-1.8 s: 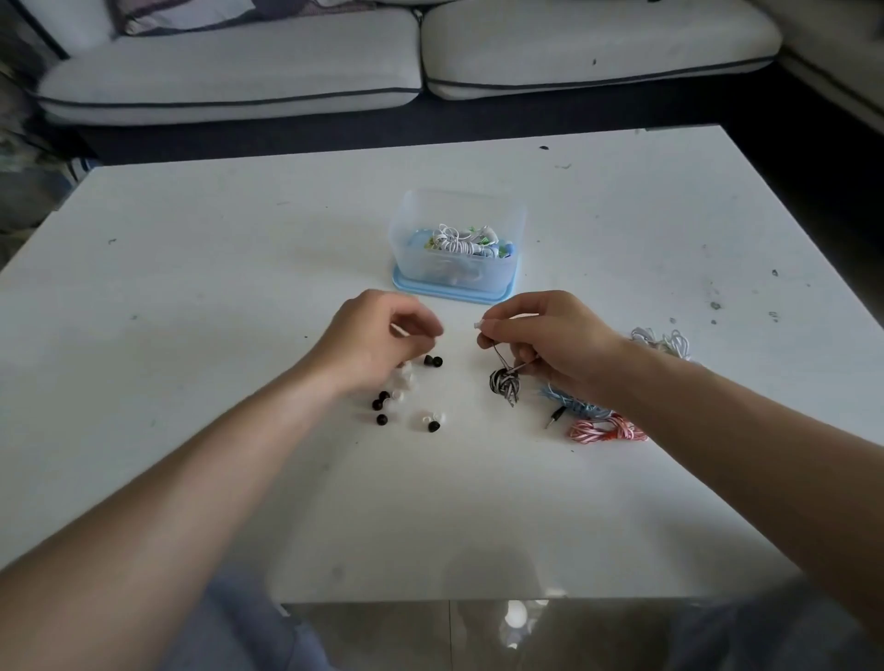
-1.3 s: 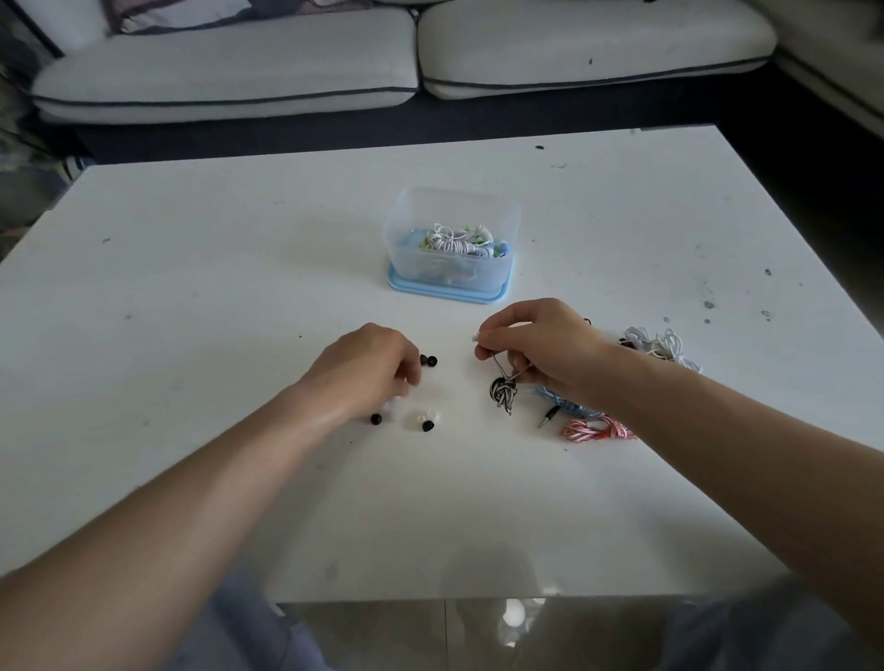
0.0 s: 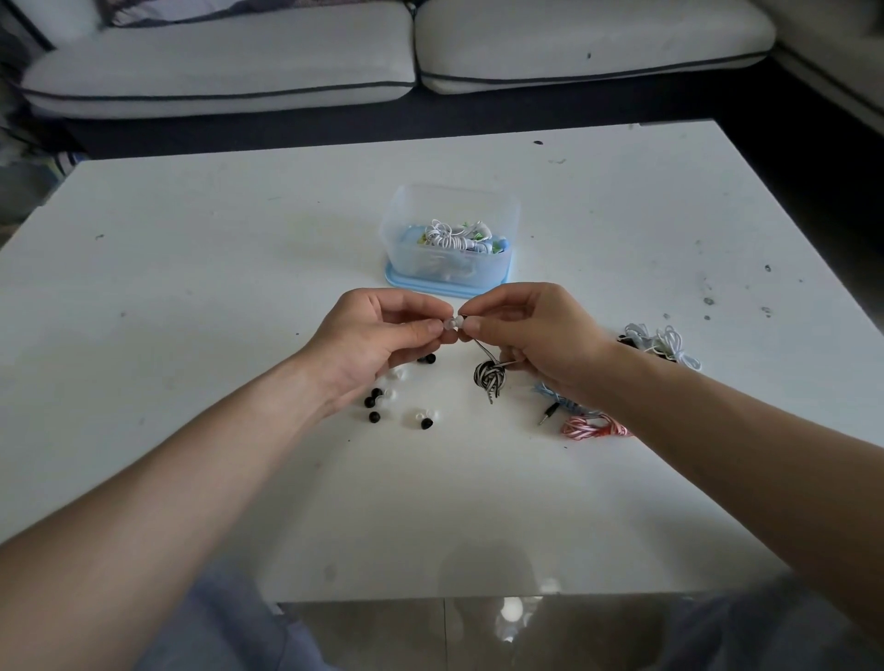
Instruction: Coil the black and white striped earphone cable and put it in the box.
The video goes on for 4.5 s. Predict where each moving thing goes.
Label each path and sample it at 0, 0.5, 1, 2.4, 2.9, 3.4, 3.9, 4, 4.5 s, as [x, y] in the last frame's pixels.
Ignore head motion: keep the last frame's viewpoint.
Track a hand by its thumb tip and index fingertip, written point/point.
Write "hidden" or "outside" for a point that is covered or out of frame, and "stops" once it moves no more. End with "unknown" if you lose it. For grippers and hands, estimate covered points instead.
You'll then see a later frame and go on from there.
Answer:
black and white striped earphones: [489, 376] [493, 377] [499, 382] [501, 380] [507, 383] [502, 381] [489, 359] [490, 355] [475, 299]
white ear tip: [452, 324] [453, 326] [455, 335] [461, 334] [465, 334] [463, 330] [476, 294] [479, 287] [503, 326]
left hand: [437, 333]/[448, 316] [445, 333]/[445, 317] [453, 341]/[447, 326] [457, 339]/[452, 326] [463, 341]/[457, 327] [458, 337]/[453, 324] [487, 378]/[496, 345] [489, 379]/[496, 348] [466, 311]/[471, 305]
right hand: [461, 326]/[464, 320] [466, 327]/[466, 318] [464, 341]/[463, 328] [465, 337]/[467, 326] [474, 339]/[472, 330] [472, 336]/[469, 327] [481, 305]/[474, 305] [485, 298]/[481, 299] [519, 302]/[500, 300]

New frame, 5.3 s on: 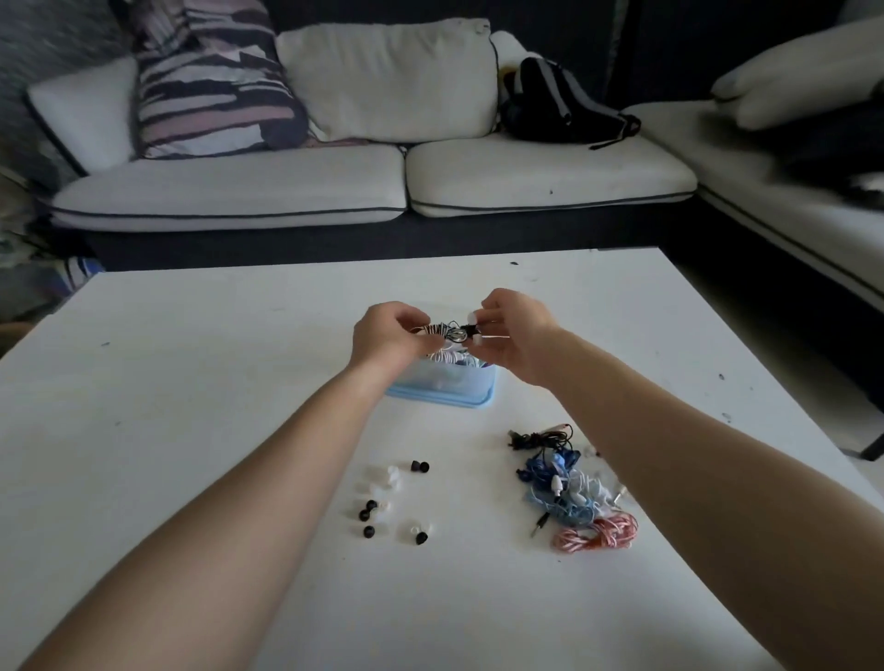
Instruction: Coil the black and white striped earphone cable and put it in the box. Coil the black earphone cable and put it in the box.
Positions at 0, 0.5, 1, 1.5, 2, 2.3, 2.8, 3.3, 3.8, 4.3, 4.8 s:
black and white striped earphones: [446, 332] [460, 346] [442, 344] stops
black earphones: [541, 439] [541, 439] [530, 439] [517, 404] [508, 405] [502, 423] [494, 429] [509, 419] [499, 428] [494, 426] [485, 422]
black ear tip: [416, 466] [416, 466] [416, 466] [416, 466] [416, 466] [416, 466] [416, 466] [416, 466] [411, 452] [427, 416] [440, 410]
left hand: [444, 341]/[430, 324] [434, 343]/[446, 340] [527, 446]/[526, 424] [511, 394]/[508, 374] [471, 413]/[502, 422] [431, 440]/[451, 425] [437, 449]/[443, 437] [405, 465]/[424, 457] [409, 454]/[415, 453] [421, 418]/[430, 414] [437, 425]/[440, 401]
right hand: [484, 311]/[474, 322] [514, 333]/[502, 339] [548, 436]/[532, 424] [523, 409]/[517, 408] [503, 401]/[498, 398] [489, 422]/[471, 401] [472, 423]/[463, 424] [488, 405]/[481, 410] [475, 419]/[469, 422] [470, 418]/[460, 414] [461, 413]/[455, 406]

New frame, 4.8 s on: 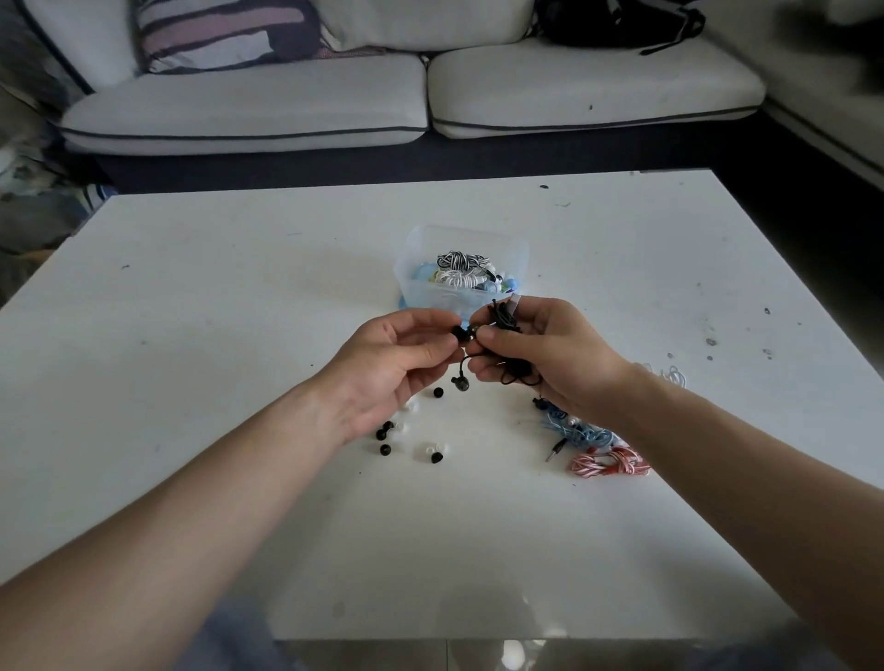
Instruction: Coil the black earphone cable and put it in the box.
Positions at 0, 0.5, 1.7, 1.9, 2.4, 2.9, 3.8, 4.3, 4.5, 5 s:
black earphones: [507, 343] [507, 345] [512, 351] [515, 350] [512, 353] [512, 358] [534, 362] [537, 360] [533, 361] [539, 348]
black ear tip: [459, 332] [463, 338] [472, 347] [474, 346] [474, 345] [475, 352] hidden hidden hidden hidden
black ear tip: [438, 392] [438, 392] [438, 392] [438, 392] [438, 392] [438, 392] [462, 365] [478, 348] [473, 341] [469, 340]
left hand: [455, 347]/[458, 323] [460, 352]/[460, 329] [469, 352]/[467, 342] [469, 354]/[469, 340] [471, 354]/[469, 341] [471, 351]/[469, 346] [463, 368]/[465, 367] [477, 354]/[483, 352] [473, 352]/[473, 346] [471, 348]/[465, 339]
right hand: [481, 336]/[474, 329] [481, 339]/[476, 334] [485, 349]/[478, 346] [488, 349]/[479, 345] [485, 349]/[478, 346] [479, 358]/[486, 352] [499, 351]/[505, 342] [503, 341]/[496, 332] [484, 339]/[493, 343] [488, 350]/[506, 337]

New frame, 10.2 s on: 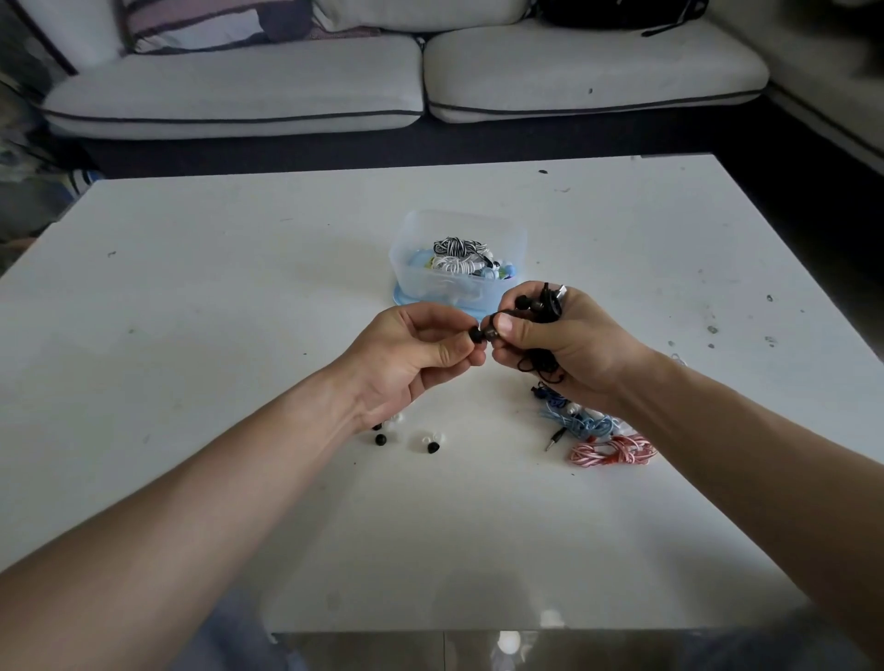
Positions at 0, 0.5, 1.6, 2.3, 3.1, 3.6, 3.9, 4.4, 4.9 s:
left hand: [474, 346]/[474, 329] [475, 344]/[483, 326] [477, 356]/[475, 341] [469, 327]/[476, 313] [472, 337]/[473, 322] [472, 344]/[476, 328] [472, 345]/[473, 331] [470, 330]/[478, 315] [471, 335]/[477, 321]

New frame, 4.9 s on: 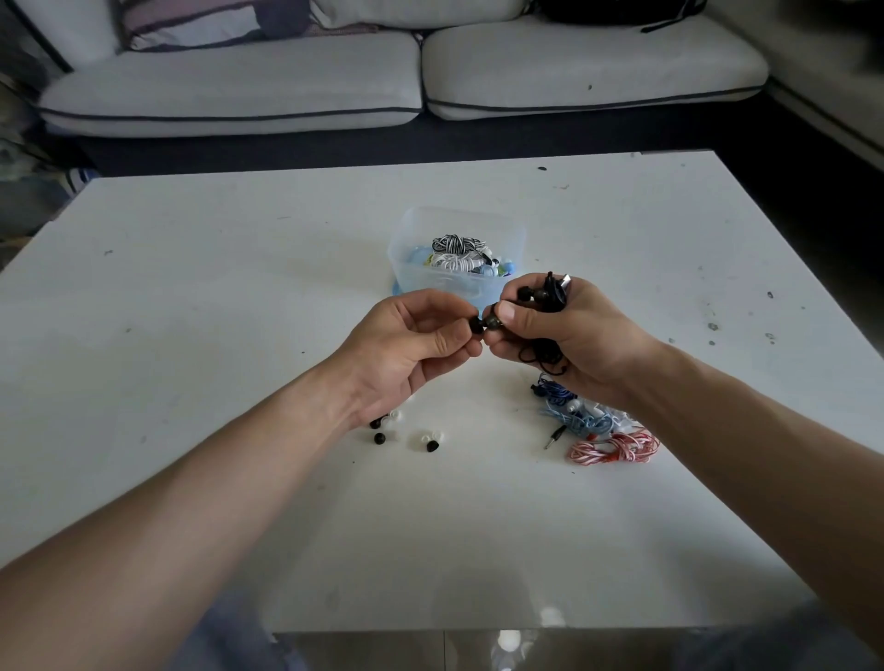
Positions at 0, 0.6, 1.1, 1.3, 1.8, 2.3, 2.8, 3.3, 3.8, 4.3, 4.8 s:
black earphones: [546, 318] [545, 323] [543, 330] [544, 332] [541, 329] [538, 331] [534, 334] [532, 343] [532, 343] [536, 331] [533, 335]
black ear tip: [524, 293] [523, 298] [519, 310] [518, 312] [518, 308] [521, 301] [519, 305] [514, 319] [514, 314] [518, 307] [519, 314]
black ear tip: [475, 324] [477, 331] [481, 347] [481, 351] [480, 348] [478, 327] [475, 331] [474, 351] [473, 341] stops
left hand: [470, 332]/[476, 318] [471, 338]/[472, 324] [476, 352]/[479, 338] [477, 357]/[480, 345] [475, 349]/[472, 337] [472, 332]/[474, 319] [475, 336]/[487, 326] [468, 359]/[469, 351] [470, 352]/[470, 338] [466, 337]/[457, 323] [462, 331]/[456, 327]
right hand: [498, 317]/[503, 311] [496, 323]/[505, 314] [493, 338]/[501, 332] [494, 344]/[500, 332] [489, 336]/[498, 327] [494, 321]/[499, 317] [486, 324]/[499, 317] [483, 344]/[494, 334] [487, 334]/[495, 328] [489, 325]/[494, 319] [487, 334]/[496, 326]

